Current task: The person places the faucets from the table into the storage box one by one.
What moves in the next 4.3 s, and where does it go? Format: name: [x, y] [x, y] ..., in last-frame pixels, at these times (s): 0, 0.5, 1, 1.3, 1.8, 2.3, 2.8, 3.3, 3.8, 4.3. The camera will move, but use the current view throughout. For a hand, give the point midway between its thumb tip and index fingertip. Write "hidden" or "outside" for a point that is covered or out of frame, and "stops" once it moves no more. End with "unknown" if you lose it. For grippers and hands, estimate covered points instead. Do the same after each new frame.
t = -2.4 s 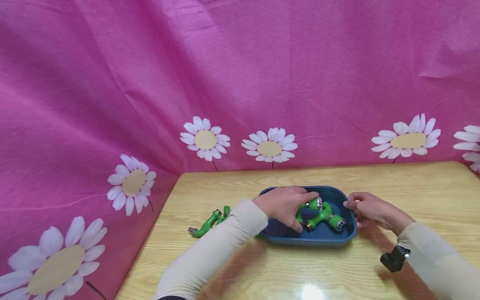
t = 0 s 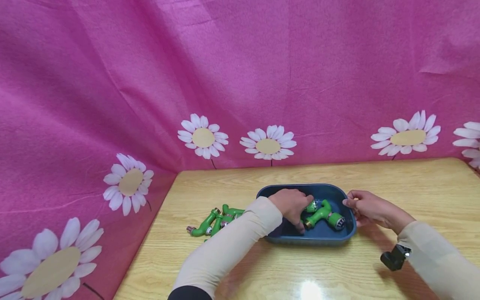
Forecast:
green faucet: [310, 208] [309, 207] [308, 207] [299, 209] stops
left hand: [306, 215] [306, 215] [309, 213] [315, 202] [291, 186] [271, 183] [254, 188] [232, 197] [227, 203] [227, 207]

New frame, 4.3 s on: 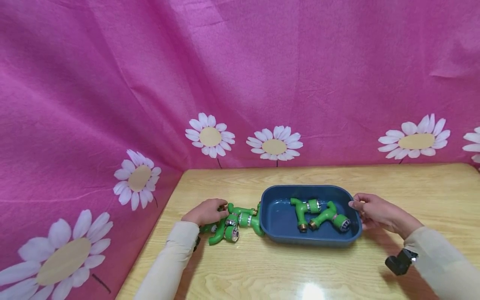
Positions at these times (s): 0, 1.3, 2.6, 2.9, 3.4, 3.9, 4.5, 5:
green faucet with chrome nozzle: [209, 226] [210, 222] [212, 213] stops
left hand: [233, 206] [223, 211] [222, 208] [222, 210] [222, 207] stops

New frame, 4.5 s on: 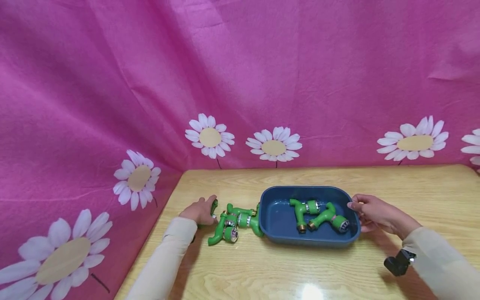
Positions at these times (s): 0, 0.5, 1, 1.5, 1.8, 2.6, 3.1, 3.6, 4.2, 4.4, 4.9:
green faucet with chrome nozzle: [212, 209] [211, 209] [214, 204] [222, 199] [234, 195] [260, 195] [282, 196] [285, 208] [283, 214] [284, 215] [284, 219]
left hand: [221, 205] [221, 206] [223, 199] [232, 195] [243, 191] [268, 194] [289, 196] [297, 201] [297, 200] [296, 203] [294, 207]

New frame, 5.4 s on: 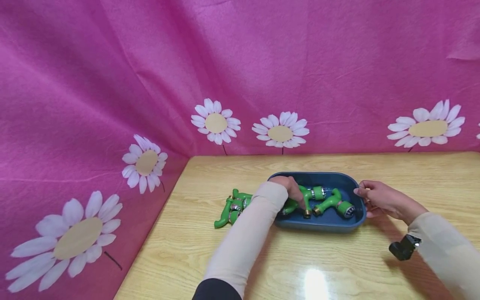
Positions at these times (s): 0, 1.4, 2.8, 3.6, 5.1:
left hand: [299, 196] [296, 199] [281, 172] [258, 176] [242, 203]

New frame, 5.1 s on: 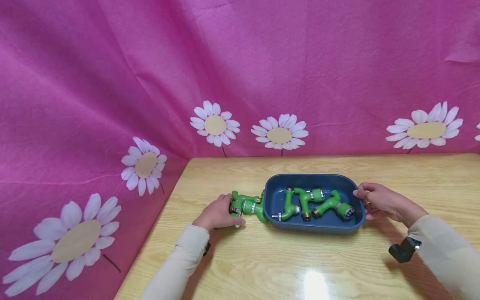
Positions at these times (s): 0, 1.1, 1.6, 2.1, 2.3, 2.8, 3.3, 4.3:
green faucet: [232, 217] [223, 217] [224, 213] [223, 210] [223, 210] [223, 204] [221, 200] [232, 190]
left hand: [242, 205] [234, 209] [233, 209] [233, 207] [233, 207] [233, 201] [231, 197] [243, 187]

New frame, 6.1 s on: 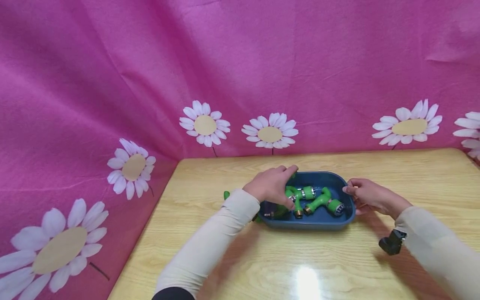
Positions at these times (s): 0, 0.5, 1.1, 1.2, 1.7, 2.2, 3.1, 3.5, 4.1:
green faucet: [289, 191] [298, 196] [314, 203] [316, 204] [323, 205] [326, 208] [327, 211] [327, 213] hidden
left hand: [297, 186] [306, 189] [323, 198] [325, 198] [332, 201] [336, 203] [335, 204] [333, 202] [337, 203]

